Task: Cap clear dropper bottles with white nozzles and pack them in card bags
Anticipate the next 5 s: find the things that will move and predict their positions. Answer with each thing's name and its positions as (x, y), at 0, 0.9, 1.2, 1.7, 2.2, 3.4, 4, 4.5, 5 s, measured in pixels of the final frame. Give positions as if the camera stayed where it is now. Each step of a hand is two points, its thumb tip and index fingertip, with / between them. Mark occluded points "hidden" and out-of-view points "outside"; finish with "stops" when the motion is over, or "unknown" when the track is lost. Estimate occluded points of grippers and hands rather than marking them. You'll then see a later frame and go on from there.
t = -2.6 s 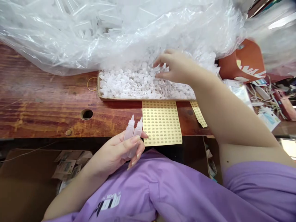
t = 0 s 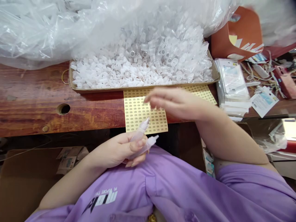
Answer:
pair of clear dropper bottles: (141, 142) (124, 136) (134, 141) (146, 142) (155, 143) (184, 113) (236, 122) (224, 129) (241, 122)
clear plastic bottle cap: (145, 125) (123, 120) (136, 127) (150, 129) (161, 132) (184, 92) (247, 110) (231, 121) (252, 110)
clear plastic bottle cap: hidden (150, 85) (151, 134) (159, 140) (166, 142) (190, 97) (253, 119) (235, 129) (260, 122)
clear bag with printed card: (232, 79) (232, 79) (232, 79) (232, 79) (232, 79) (232, 79) (232, 79) (237, 74) (221, 106)
white adhesive backing strip: hidden hidden hidden hidden hidden hidden hidden (225, 101) (211, 148)
left hand: (150, 140)/(136, 158) (133, 138)/(132, 153) (143, 146)/(142, 159) (156, 147)/(150, 160) (165, 148)/(156, 150) (192, 109)/(193, 114) (259, 89)/(249, 92) (222, 83)/(224, 86) (184, 125)/(221, 125)
right hand: (151, 99)/(151, 105) (151, 90)/(148, 84) (152, 139)/(143, 133) (159, 141)/(162, 139) (168, 144)/(168, 143) (221, 120)/(205, 125) (232, 124)/(205, 128) (218, 131)/(204, 132) (231, 129)/(218, 130)

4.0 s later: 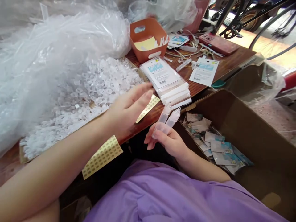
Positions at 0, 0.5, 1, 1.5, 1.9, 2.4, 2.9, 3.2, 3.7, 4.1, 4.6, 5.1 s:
pair of clear dropper bottles: (165, 124) (172, 129) (158, 127) (118, 160) (124, 156) (107, 182) (98, 186) (101, 184) hidden hidden hidden hidden
clear plastic bottle cap: (167, 109) (174, 118) (159, 114) (114, 148) (120, 141) (99, 177) hidden hidden hidden hidden hidden hidden
clear plastic bottle cap: (175, 115) (180, 123) (170, 121) (126, 164) (130, 160) (104, 171) hidden hidden hidden hidden hidden hidden
clear bag with printed card: (160, 73) (160, 74) (130, 126) (89, 156) (67, 154) (58, 161) (80, 164) (78, 164) (76, 167) (84, 164) (91, 165) (98, 160)
white adhesive backing strip: hidden (168, 98) (132, 173) (91, 205) (95, 182) hidden hidden hidden hidden hidden hidden (121, 201)
left hand: (152, 95)/(161, 92) (151, 89)/(160, 87) (113, 157)/(128, 148) (81, 174)/(101, 162) (74, 160)/(79, 143) (56, 165)/(61, 152) (82, 168)/(90, 154) (79, 168)/(88, 153) (84, 171)/(91, 154) (87, 171)/(94, 151) (91, 172)/(102, 158) (102, 167)/(111, 157)
right hand: (152, 134)/(147, 141) (162, 137)/(158, 140) (148, 142)/(147, 143) (107, 178)/(111, 177) (114, 179)/(112, 179) (98, 207)/(116, 208) outside/(105, 194) (101, 207)/(86, 168) (93, 178)/(95, 161) (99, 168)/(94, 151) (108, 165)/(99, 151) (134, 170)/(123, 150)

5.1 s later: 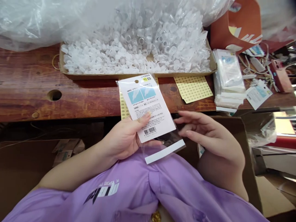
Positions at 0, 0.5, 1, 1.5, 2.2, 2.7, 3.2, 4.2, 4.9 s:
clear bag with printed card: (146, 108) (166, 113) (168, 105) (165, 103) (167, 100) (175, 104) (172, 105) (162, 102) (165, 106)
white adhesive backing strip: (165, 152) (173, 153) (169, 141) (168, 140) (170, 139) (187, 139) (207, 140) hidden hidden
left hand: (153, 116)/(160, 112) (169, 129)/(171, 120) (164, 125)/(170, 123) (163, 125)/(170, 125) (164, 124)/(171, 124) (169, 126)/(176, 132) (165, 124)/(172, 127) (157, 119)/(161, 122) (163, 126)/(166, 130)
right hand: (183, 134)/(177, 112) (171, 140)/(170, 108) (169, 131)/(173, 104) (170, 130)/(171, 106) (176, 131)/(173, 110) (166, 140)/(164, 141) (220, 134)/(221, 138) unknown

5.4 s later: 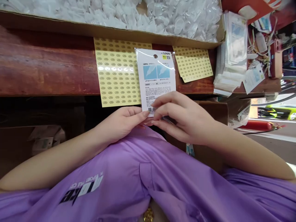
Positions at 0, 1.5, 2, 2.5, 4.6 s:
clear bag with printed card: (156, 82) (160, 83) (158, 84) (157, 85) (213, 143)
left hand: (157, 113)/(156, 124) (158, 113)/(158, 120) (162, 115)/(160, 115) (161, 116)/(159, 116) (103, 92)/(120, 76)

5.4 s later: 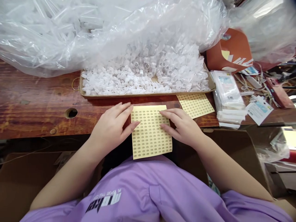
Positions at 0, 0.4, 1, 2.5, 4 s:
yellow sticker sheet: (151, 131) (150, 135) (150, 136) (151, 130) (153, 141)
left hand: (137, 123)/(133, 108) (142, 125)/(134, 106) (140, 125)/(130, 110) (130, 135)/(138, 128) (139, 141)/(142, 135)
right hand: (161, 125)/(158, 114) (156, 123)/(157, 106) (156, 115)/(160, 112) (167, 134)/(162, 127) (167, 139)/(169, 140)

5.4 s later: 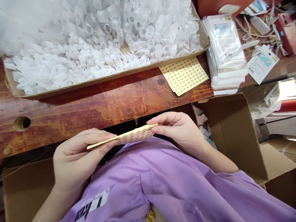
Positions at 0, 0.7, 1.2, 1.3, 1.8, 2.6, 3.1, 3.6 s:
yellow sticker sheet: (127, 136) (124, 138) (124, 141) (122, 140) (125, 144) (131, 142) (133, 144) (134, 143)
left hand: (116, 142)/(114, 141) (111, 147)/(107, 144) (110, 146)/(105, 143) (109, 146)/(105, 144) (116, 145)/(120, 138) (128, 145)/(127, 143) (130, 144)/(125, 144) (131, 142)/(126, 144)
right hand: (149, 132)/(148, 123) (148, 133)/(150, 126) (147, 136)/(151, 130) (146, 141)/(146, 131) (138, 141)/(140, 138) (138, 143)/(141, 142) (136, 144)/(139, 142) (138, 139)/(141, 139)

